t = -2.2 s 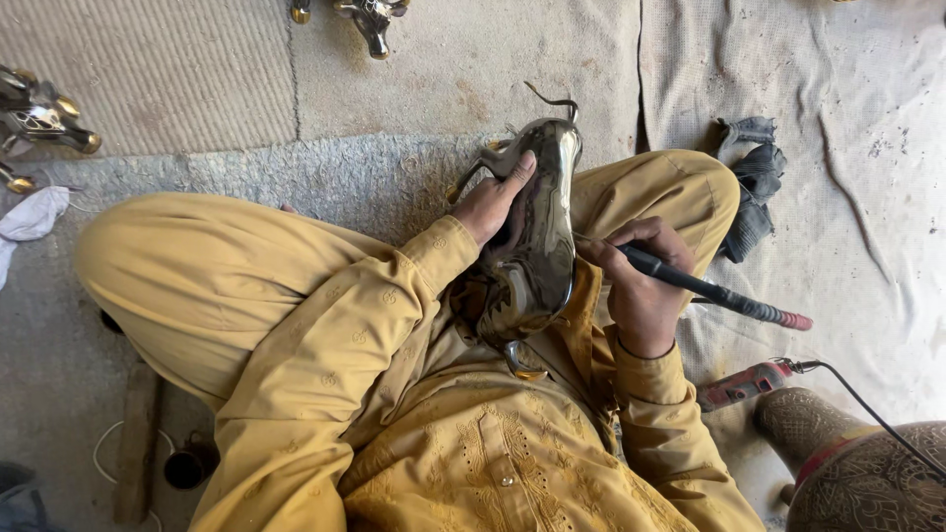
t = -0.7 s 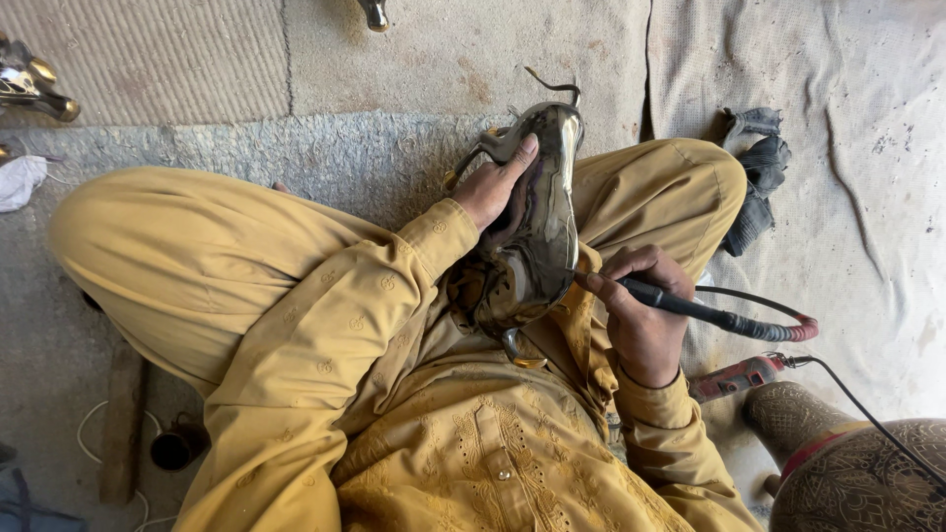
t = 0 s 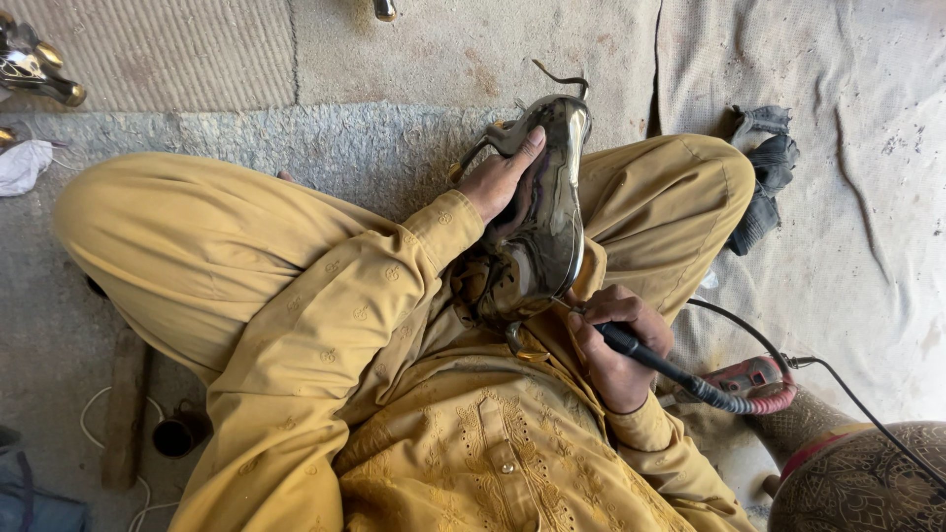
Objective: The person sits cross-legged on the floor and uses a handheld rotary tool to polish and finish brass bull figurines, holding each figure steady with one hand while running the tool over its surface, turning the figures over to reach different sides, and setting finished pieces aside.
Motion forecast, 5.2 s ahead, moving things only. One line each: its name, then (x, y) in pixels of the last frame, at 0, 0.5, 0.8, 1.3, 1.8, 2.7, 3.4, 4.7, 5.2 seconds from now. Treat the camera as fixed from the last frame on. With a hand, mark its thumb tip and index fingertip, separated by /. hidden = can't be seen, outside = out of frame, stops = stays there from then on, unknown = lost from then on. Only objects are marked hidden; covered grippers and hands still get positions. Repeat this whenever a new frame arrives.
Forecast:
shiny brass bull figurine: (538, 213) (537, 213) (536, 212) (547, 220) (548, 223) (548, 219) (548, 217) (543, 210) (503, 160)
flexible-shaft rotary tool with black handpiece: (639, 352) (610, 373) (600, 380) (672, 290) (676, 267) (678, 290) (664, 336) (628, 382) (695, 291)
left hand: (537, 137)/(543, 175) (536, 138)/(545, 174) (535, 138)/(535, 189) (544, 151)/(522, 208) (544, 154)/(513, 212) (543, 149)/(522, 209) (542, 150)/(522, 210) (532, 144)/(527, 192) (435, 117)/(452, 110)
right hand: (574, 317)/(593, 322) (550, 335)/(564, 339) (540, 346)/(554, 347) (612, 249)/(627, 254) (613, 233)/(624, 236) (607, 266)/(623, 267) (594, 308)/(613, 313) (569, 342)/(585, 347) (639, 234)/(662, 243)

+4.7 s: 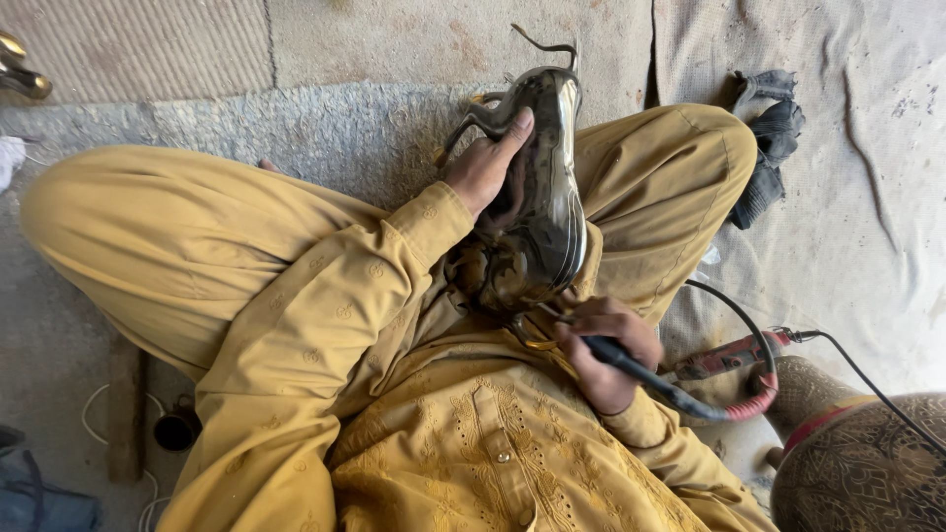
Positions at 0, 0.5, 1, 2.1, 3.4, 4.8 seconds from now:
shiny brass bull figurine: (538, 189) (495, 138) (495, 170) (485, 178) stops
flexible-shaft rotary tool with black handpiece: (627, 364) (694, 269) (700, 230) (643, 311) (639, 295) (647, 285)
left hand: (524, 120)/(521, 170) (421, 94)/(440, 87) (421, 150)/(456, 148) (482, 243)/(460, 222) (479, 240)/(459, 224) (479, 242)/(452, 217)
right hand: (566, 325)/(582, 329) (635, 211)/(659, 220) (655, 161)/(672, 177) (609, 258)/(628, 267) (593, 249)/(609, 253) (602, 232)/(619, 236)

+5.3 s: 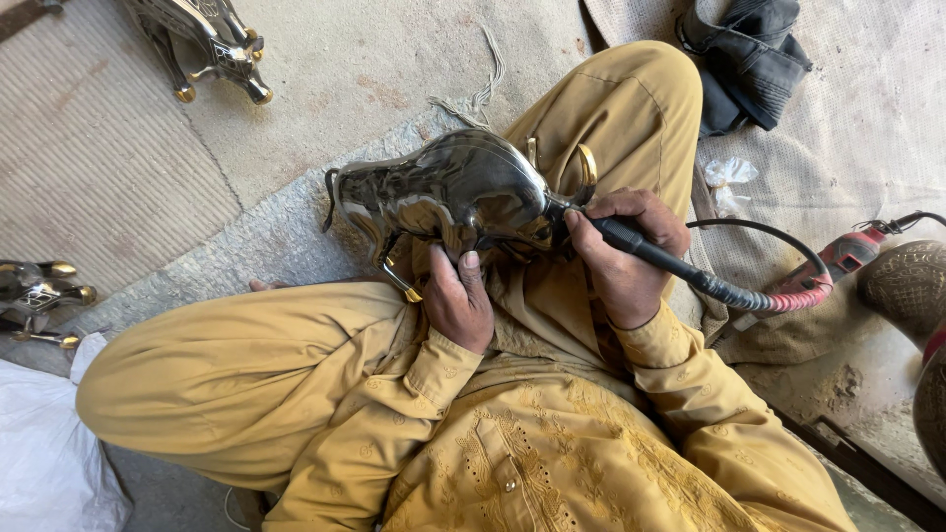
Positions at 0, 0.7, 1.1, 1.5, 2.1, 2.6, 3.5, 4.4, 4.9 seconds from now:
shiny brass bull figurine: (451, 192) (454, 189) (456, 187) (447, 168) (427, 168) (452, 122) (460, 198) stops
flexible-shaft rotary tool with black handpiece: (643, 248) (632, 262) (630, 267) (595, 228) (573, 268) (697, 185) (631, 215) (625, 199) (616, 209)
left hand: (473, 256)/(448, 241) (473, 252)/(450, 236) (475, 252)/(447, 235) (461, 234)/(443, 219) (388, 188)/(429, 155) (426, 197)/(447, 114) (462, 152)/(451, 105) (470, 164)/(449, 102) (467, 162)/(451, 105)
right hand: (575, 216)/(596, 214) (562, 235)/(582, 234) (564, 240)/(581, 238) (522, 210)/(546, 204) (488, 258)/(516, 249) (620, 156)/(664, 143) (562, 175)/(589, 173) (558, 156)/(584, 158) (544, 174)/(562, 178)

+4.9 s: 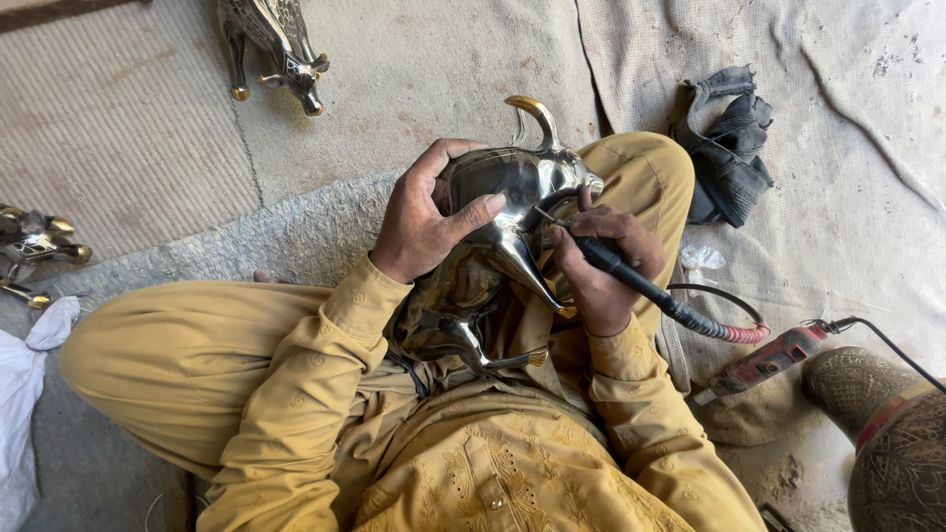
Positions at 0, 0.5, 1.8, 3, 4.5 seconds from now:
right hand: (560, 227)/(576, 233) (559, 227)/(577, 227) (552, 245)/(569, 245) (553, 250)/(570, 249) (554, 239)/(571, 237)

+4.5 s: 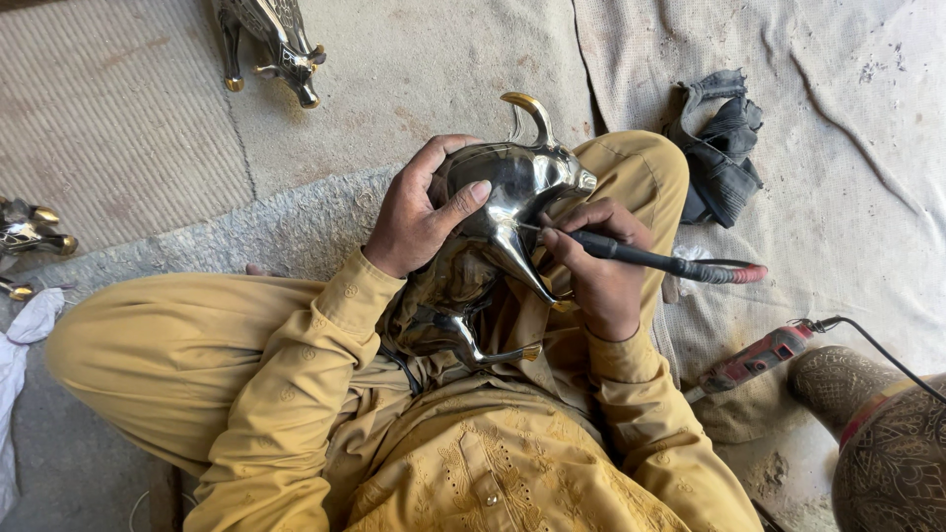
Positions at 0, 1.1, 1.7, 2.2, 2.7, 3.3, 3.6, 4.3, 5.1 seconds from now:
shiny brass bull figurine: (476, 238) (473, 236) (475, 236) (477, 239) (454, 237) (459, 213) (484, 242) stops
flexible-shaft rotary tool with black handpiece: (616, 250) (613, 239) (617, 245) (622, 252) (650, 257) (658, 284) (608, 295) (606, 284) (590, 291)
left hand: (485, 188)/(484, 151) (483, 186)/(480, 149) (486, 186)/(483, 149) (486, 191)/(484, 151) (445, 198)/(467, 169) (397, 203)/(414, 169) (444, 225)/(445, 195) stops
right hand: (551, 235)/(568, 233) (544, 238)/(558, 234) (549, 255)/(566, 250) (555, 270)/(569, 268) (596, 261)/(612, 253) (581, 236)/(610, 236) (550, 253)/(570, 255) (561, 241)/(575, 246) (543, 253)/(552, 258)

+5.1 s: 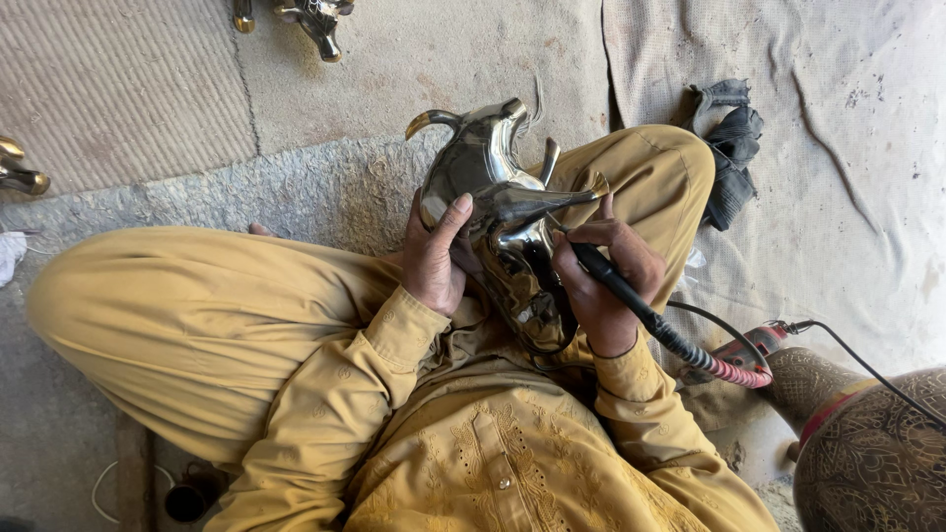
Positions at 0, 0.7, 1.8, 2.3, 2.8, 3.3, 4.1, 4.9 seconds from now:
flexible-shaft rotary tool with black handpiece: (609, 276) (592, 287) (590, 294) (612, 286) (607, 284) (600, 287) (583, 292) (600, 316)
right hand: (563, 235)/(573, 241) (537, 250)/(549, 254) (544, 262)/(552, 267) (563, 236)/(578, 238) (563, 237)/(572, 238) (545, 247)/(558, 247) (531, 260)/(541, 259) (545, 275)/(556, 278)

